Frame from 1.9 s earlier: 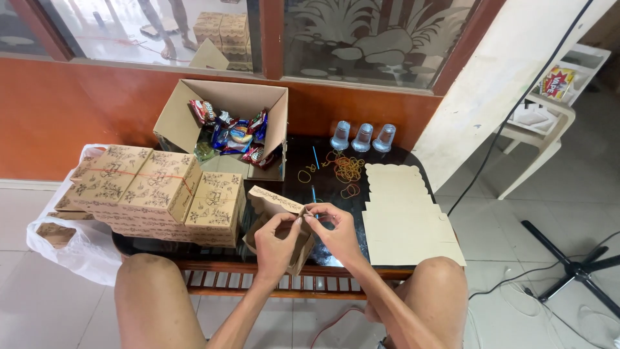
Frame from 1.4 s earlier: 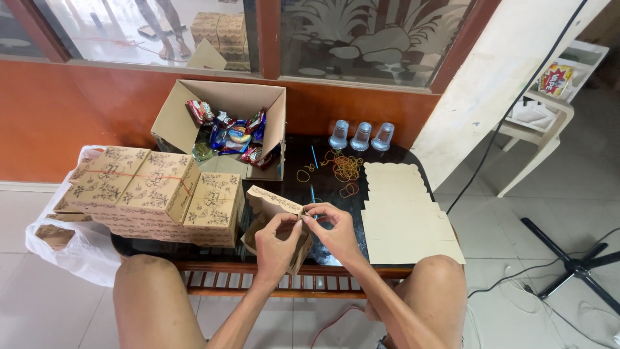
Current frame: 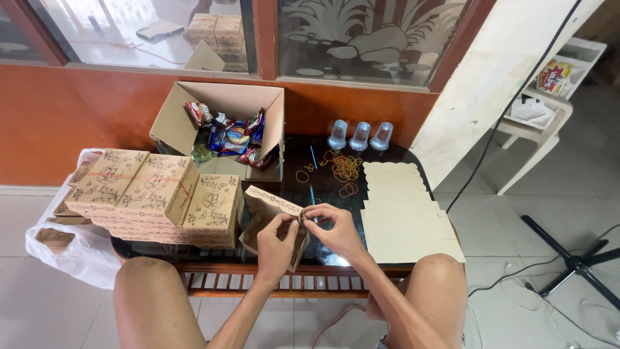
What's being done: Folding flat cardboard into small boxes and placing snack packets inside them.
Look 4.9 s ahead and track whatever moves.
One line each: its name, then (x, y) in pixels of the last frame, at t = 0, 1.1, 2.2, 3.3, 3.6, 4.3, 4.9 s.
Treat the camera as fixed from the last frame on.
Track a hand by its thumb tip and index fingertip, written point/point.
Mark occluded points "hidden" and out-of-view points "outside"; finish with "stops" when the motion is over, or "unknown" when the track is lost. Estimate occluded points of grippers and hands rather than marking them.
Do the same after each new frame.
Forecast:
small folded cardboard box: (276, 226) (275, 228) (272, 229) (275, 240) (284, 237) (292, 231) (307, 229)
left hand: (298, 224)/(303, 220) (301, 225)/(306, 223) (299, 225)/(306, 222) (304, 229)/(301, 221) (299, 229)/(294, 225) (312, 252)/(308, 247) (335, 259)/(329, 260)
right hand: (304, 224)/(302, 217) (307, 224)/(305, 222) (307, 224)/(304, 218) (310, 224)/(307, 213) (317, 217)/(315, 209) (315, 214)/(307, 201) (325, 206)/(333, 200)

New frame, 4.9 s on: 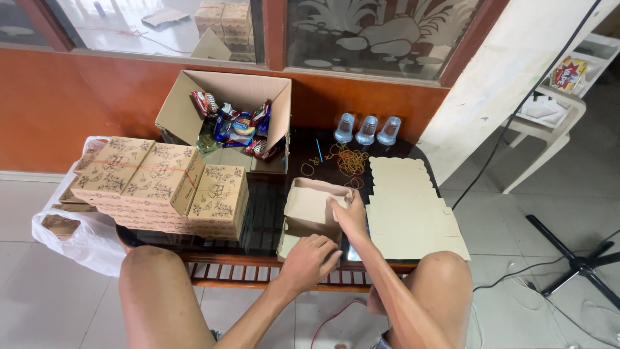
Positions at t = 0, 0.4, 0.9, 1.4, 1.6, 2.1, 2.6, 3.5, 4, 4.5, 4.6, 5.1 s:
small folded cardboard box: (313, 223) (311, 227) (309, 235) (308, 238) (307, 234) (308, 232) (307, 227) (310, 223) stops
left hand: (340, 254)/(334, 254) (337, 250)/(330, 255) (295, 230)/(296, 216) (292, 225)/(295, 223) (288, 222)/(291, 219) (283, 218)/(288, 215) (314, 235)/(310, 212) (326, 269)/(323, 238) (318, 273)/(323, 241) (324, 270)/(322, 243) (322, 270)/(323, 240) (321, 241)/(319, 237)
right hand: (332, 200)/(339, 194) (321, 206)/(323, 209) (303, 224)/(300, 217) (307, 224)/(305, 223) (321, 222)/(319, 221) (329, 216)/(327, 216) (323, 212)/(329, 178) (488, 235)/(438, 173) (339, 193)/(344, 174) (327, 230)/(328, 211) (325, 233)/(327, 211) (329, 232)/(328, 218)

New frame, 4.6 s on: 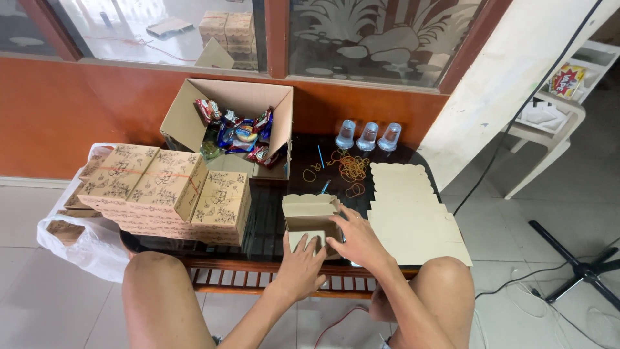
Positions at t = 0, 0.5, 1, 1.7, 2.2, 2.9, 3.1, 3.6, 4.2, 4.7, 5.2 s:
dark red snack packet: (259, 154) (259, 154) (259, 154) (259, 155) (291, 175) (312, 234) (311, 237) (308, 236) stops
left hand: (325, 276)/(325, 245) (324, 247)/(322, 243) (274, 182)/(276, 172) (271, 186)/(270, 176) (296, 198)/(287, 188) (313, 247)/(299, 247) (313, 246)/(306, 244) (326, 262)/(313, 247) (319, 260)/(314, 244) stops

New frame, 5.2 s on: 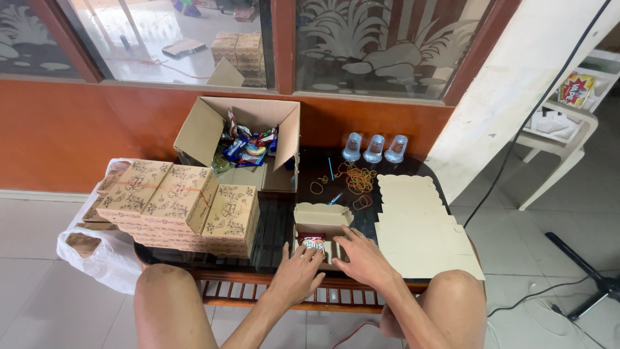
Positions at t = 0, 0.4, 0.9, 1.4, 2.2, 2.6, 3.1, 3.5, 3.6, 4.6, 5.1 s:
sealed plastic water cup: (353, 147) (353, 147) (353, 147) (349, 146) (360, 149) (376, 161) (357, 237) (333, 245) (331, 249) (331, 254) (333, 256)
left hand: (323, 273)/(320, 256) (323, 271)/(320, 256) (324, 266)/(318, 256) (323, 271)/(316, 258) (322, 273)/(319, 258) (326, 269)/(327, 244) (315, 278)/(318, 250) (318, 280)/(315, 267) (319, 281)/(312, 272) (319, 275)/(317, 268) (312, 279)/(316, 265)
right hand: (334, 259)/(335, 238) (341, 211)/(342, 207) (351, 170)/(359, 155) (350, 160)/(353, 141) (368, 161)/(366, 152) (379, 168)/(387, 154) (363, 223)/(362, 219) (327, 235)/(333, 223) (323, 238)/(330, 228) (330, 245)/(334, 252) (326, 257)/(326, 263)

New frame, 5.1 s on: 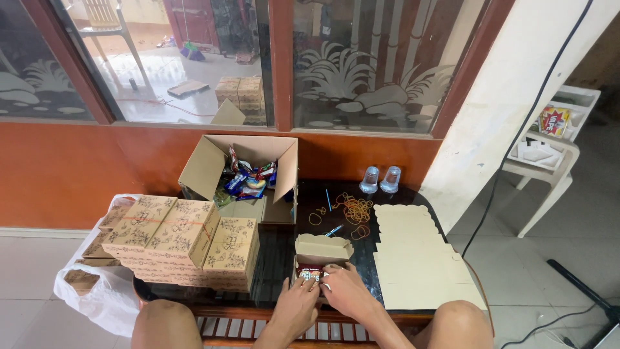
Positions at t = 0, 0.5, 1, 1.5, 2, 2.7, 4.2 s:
blue snack packet: (255, 185) (255, 185) (255, 185) (255, 185) (258, 183) (259, 195) (327, 267)
left hand: (310, 306)/(314, 292) (318, 304)/(314, 292) (318, 310)/(317, 286) (280, 224)/(277, 211) (265, 208)/(264, 200) (256, 197)/(257, 200) (310, 272)/(300, 247)
right hand: (323, 283)/(324, 289) (326, 285)/(329, 287) (325, 292)/(327, 282) (335, 298)/(336, 272) (336, 305)/(335, 274) (338, 308)/(336, 276) (332, 268)/(335, 244)

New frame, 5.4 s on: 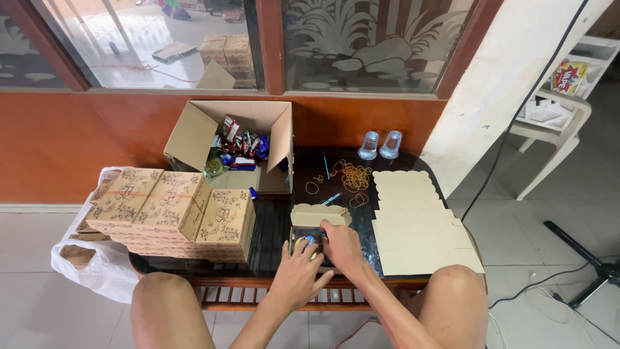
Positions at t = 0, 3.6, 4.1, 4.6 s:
left hand: (332, 273)/(318, 263) (309, 255)/(314, 228) (308, 253)/(312, 227) (318, 257)/(317, 230)

